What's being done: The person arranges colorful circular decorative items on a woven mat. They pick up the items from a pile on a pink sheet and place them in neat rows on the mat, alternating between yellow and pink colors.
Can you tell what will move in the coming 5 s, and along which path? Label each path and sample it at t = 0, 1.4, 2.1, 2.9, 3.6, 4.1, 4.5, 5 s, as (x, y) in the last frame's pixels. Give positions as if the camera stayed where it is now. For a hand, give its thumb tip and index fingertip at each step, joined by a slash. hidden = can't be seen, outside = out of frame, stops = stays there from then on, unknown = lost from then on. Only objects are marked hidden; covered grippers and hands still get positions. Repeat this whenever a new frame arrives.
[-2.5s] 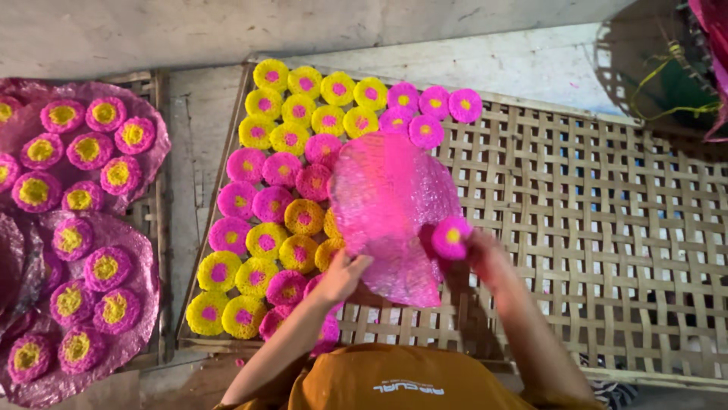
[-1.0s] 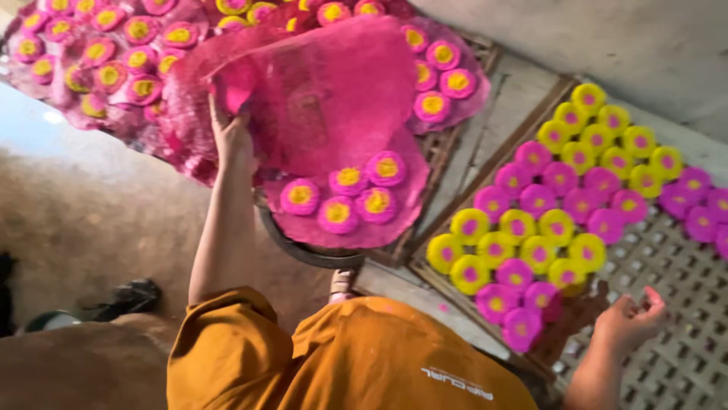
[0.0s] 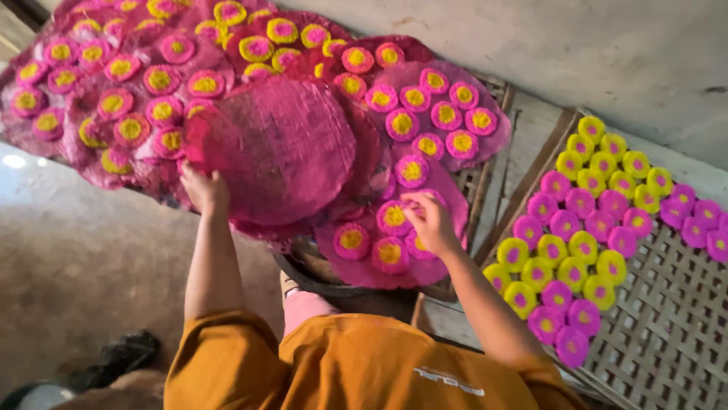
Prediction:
pink mesh sheet: (273, 148) (166, 73) (146, 97) (146, 97) (146, 97) (146, 97) hidden hidden
pink mesh sheet: (392, 233) (392, 233) (392, 233) (423, 218) (299, 181) (332, 191) (461, 264) (630, 305)
red mesh sheet: hidden (315, 199) (315, 199) (315, 199) (294, 166) (277, 138) (388, 180) hidden
left hand: (217, 173)/(184, 161) (104, 191)/(95, 183) (325, 200)/(328, 183) (361, 201)/(379, 178) (245, 199)/(227, 176) (266, 179)/(261, 174) (387, 202)/(384, 195) (530, 226)/(530, 213)
right hand: (410, 211)/(408, 200) outside (440, 174)/(452, 163) (501, 238)/(509, 238) (383, 186)/(395, 182) (405, 194)/(414, 194) (524, 254)/(536, 248) (662, 337)/(670, 337)

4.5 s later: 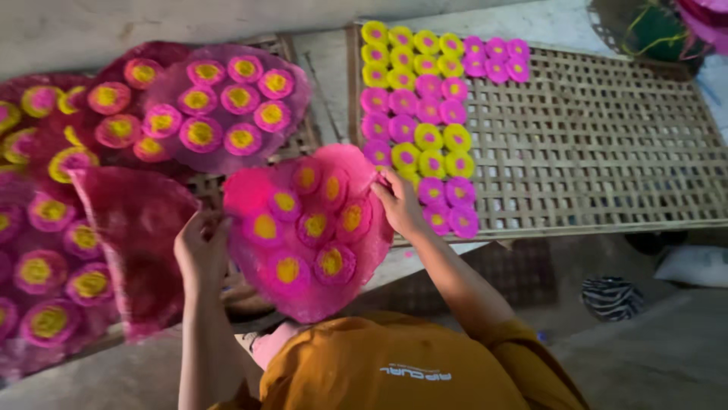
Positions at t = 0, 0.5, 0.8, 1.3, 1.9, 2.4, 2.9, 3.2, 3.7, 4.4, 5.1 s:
pink mesh sheet: (309, 233) (455, 178) (458, 159) stops
pink disc with yellow center: (332, 188) (332, 188) (478, 164) (469, 157) (512, 85) (563, 49) stops
pink disc with yellow center: (305, 177) (305, 177) (305, 177) (429, 141) (454, 126) (547, 86) (543, 84) (587, 54) stops
pink disc with yellow center: (284, 203) (284, 203) (284, 203) (284, 203) (284, 203) (284, 203) (390, 165) (387, 165) (465, 133) (538, 99) (582, 69)
pink disc with yellow center: (315, 225) (315, 225) (315, 225) (315, 225) (315, 225) (315, 225) (315, 225) (315, 225) (315, 225) (407, 194) (490, 151)
left hand: (226, 219)/(220, 214) (364, 160)/(358, 150) (404, 164)/(402, 148) (422, 149)/(405, 138) (441, 142)/(429, 135) (520, 112)/(510, 102) (388, 158)/(368, 145) (373, 164)/(351, 152) (444, 153)/(431, 147) (413, 195)/(398, 176) (472, 157)/(460, 146)
right hand: (374, 186)/(382, 175) (508, 181)/(513, 178) (466, 191)/(474, 177) (458, 149)/(454, 149) (475, 100)/(482, 86) (512, 112)/(503, 110) (504, 107)/(516, 91) (507, 115)/(519, 96) (473, 148)/(460, 146) (523, 107)/(531, 94) (481, 153)/(469, 153)

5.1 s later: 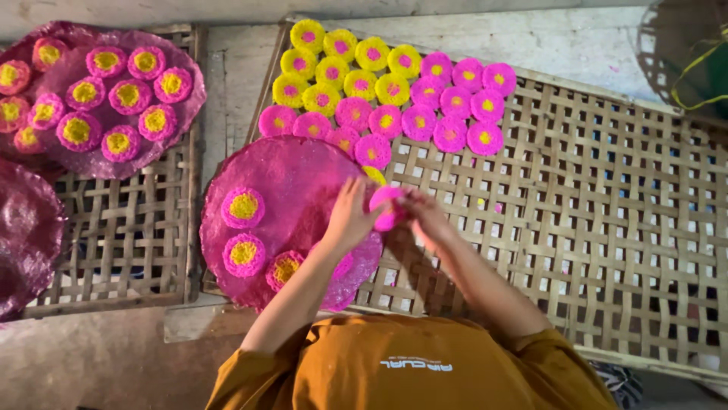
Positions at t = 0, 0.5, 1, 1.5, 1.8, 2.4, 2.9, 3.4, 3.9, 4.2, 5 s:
pink mesh sheet: (290, 222) (290, 222) (290, 222) (290, 222) (290, 222) (290, 222) (290, 222) (290, 222) (330, 222) (329, 218) (262, 141)
pink disc with yellow center: (387, 207) (422, 160) (423, 158) (421, 144) stops
pink disc with yellow center: (242, 207) (242, 207) (263, 212) (353, 185) (440, 172) (451, 154) stops
pink disc with yellow center: (340, 263) (340, 263) (340, 263) (340, 263) (360, 261) (370, 267) (484, 177) (476, 160) (485, 152) stops
left hand: (382, 205)/(372, 189) (400, 159)/(396, 149) (262, 214)/(242, 198) (355, 195)/(341, 171) (388, 240)/(383, 213) (386, 259)/(379, 244) (422, 202)/(415, 186) (243, 216)/(230, 206) (255, 207)/(247, 206) (262, 197)/(251, 193) (220, 99)/(198, 77)
right hand: (403, 198)/(393, 194) (432, 159)/(431, 146) (428, 154)/(432, 139) (386, 188)/(379, 184) (442, 169)/(441, 162) (446, 186)/(451, 181) (481, 175)/(484, 163) (472, 162)/(483, 140) (415, 207)/(424, 194) (408, 206)/(419, 196) (367, 150)/(375, 145)

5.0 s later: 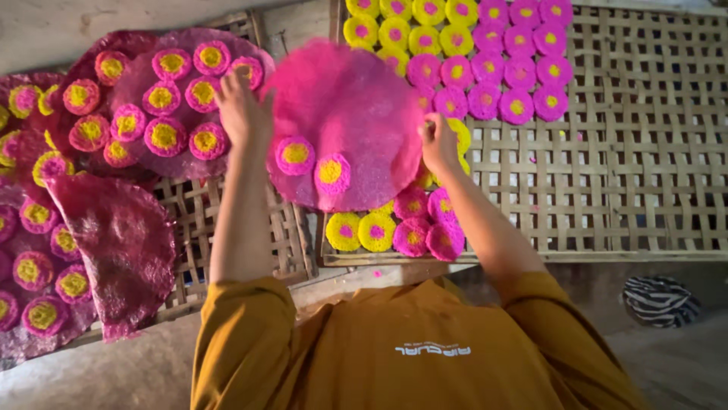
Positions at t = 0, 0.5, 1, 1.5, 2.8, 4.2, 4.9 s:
pink mesh sheet: (339, 125) (335, 130) (335, 130) (335, 130) (377, 133) (121, 253) (121, 253)
pink disc with yellow center: (331, 173) (329, 175) (453, 160) (469, 142) (476, 136) stops
pink disc with yellow center: (295, 155) (295, 155) (295, 155) (287, 163) (479, 179) (474, 169) (474, 169)
yellow disc with pink center: hidden hidden hidden hidden hidden (377, 126) (472, 204)
left hand: (275, 91)/(253, 70) (326, 175)/(323, 154) (422, 159)/(416, 147) (278, 166)/(261, 147) (331, 168)/(330, 142) (330, 189)/(315, 166) (345, 167)/(330, 150)
right hand: (422, 123)/(429, 116) (402, 190)/(396, 186) (463, 159)/(460, 151) (472, 142)/(481, 129) (476, 177)/(480, 166) (391, 114)/(391, 114) (476, 204)/(482, 192)

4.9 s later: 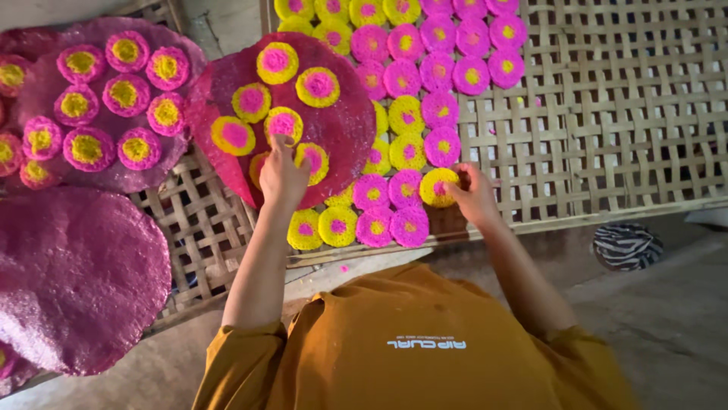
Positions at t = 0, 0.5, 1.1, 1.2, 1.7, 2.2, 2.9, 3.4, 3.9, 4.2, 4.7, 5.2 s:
yellow disc with pink center: (309, 163) (421, 205) (425, 224) (427, 227) (419, 233) stops
yellow disc with pink center: (317, 87) (317, 87) (317, 87) (317, 87) (320, 95) (450, 126) (454, 117) stops
yellow disc with pink center: (278, 63) (278, 63) (278, 63) (278, 63) (278, 63) (278, 63) (265, 78) (431, 127) (485, 119) (489, 115) stops
yellow disc with pink center: (283, 124) (283, 124) (283, 124) (283, 124) (283, 124) (283, 124) (283, 124) (283, 124) (270, 151) (314, 149) (456, 161) (448, 157)
yellow disc with pink center: (251, 101) (251, 101) (251, 101) (251, 101) (251, 101) (251, 101) (251, 101) (251, 101) (251, 101) (251, 101) (251, 101) (230, 114)
left hand: (307, 159)/(289, 143) (417, 212)/(413, 184) (360, 174)/(357, 158) (341, 149)/(333, 135) (321, 100)/(308, 90) (366, 106)/(359, 89) (261, 79)/(245, 66) (377, 143)/(364, 115) (265, 150)/(249, 136) (324, 157)/(312, 141) (217, 119)/(184, 101) (232, 134)/(207, 114)
right hand: (445, 184)/(451, 172) (443, 188)/(430, 184) (427, 223)/(433, 202) (430, 223)/(437, 202) (422, 194)/(422, 179) (449, 127)/(449, 120) (454, 124)/(469, 101) (437, 124)/(431, 117) (481, 122)/(496, 107) (453, 139)/(459, 130) (462, 157)/(465, 140) (449, 156)/(461, 134)

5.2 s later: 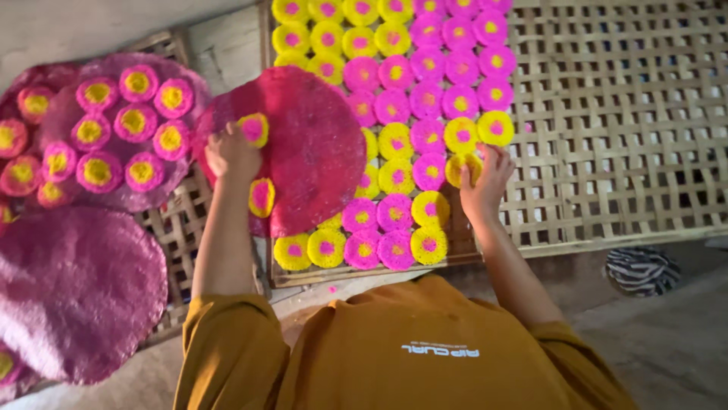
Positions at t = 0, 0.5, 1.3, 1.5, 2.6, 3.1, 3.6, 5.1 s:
red mesh sheet: (282, 150) (282, 150) (282, 150) (282, 150) (282, 150) (282, 150) (355, 153) (389, 199)
yellow disc with pink center: (253, 130) (257, 124) (469, 205) (471, 204) (466, 196) stops
yellow disc with pink center: (262, 197) (262, 197) (262, 197) (274, 187) (360, 243) (469, 236) stops
yellow disc with pink center: (243, 162) (243, 162) (243, 162) (243, 162) (243, 162) (243, 162) (243, 162) (512, 159)
left hand: (253, 148)/(230, 129) (259, 128)/(250, 122) (371, 178)/(363, 160) (283, 187)/(270, 169) (356, 257)/(349, 233) (356, 196)/(338, 165) (355, 223)/(363, 206) (417, 162)/(415, 149)
right hand: (464, 169)/(476, 147) (376, 171)/(374, 163) (467, 209)/(468, 200) (474, 206)/(484, 190) (403, 232)/(379, 233) (475, 239)/(485, 220) (506, 229)/(520, 212) (510, 155)/(512, 143)

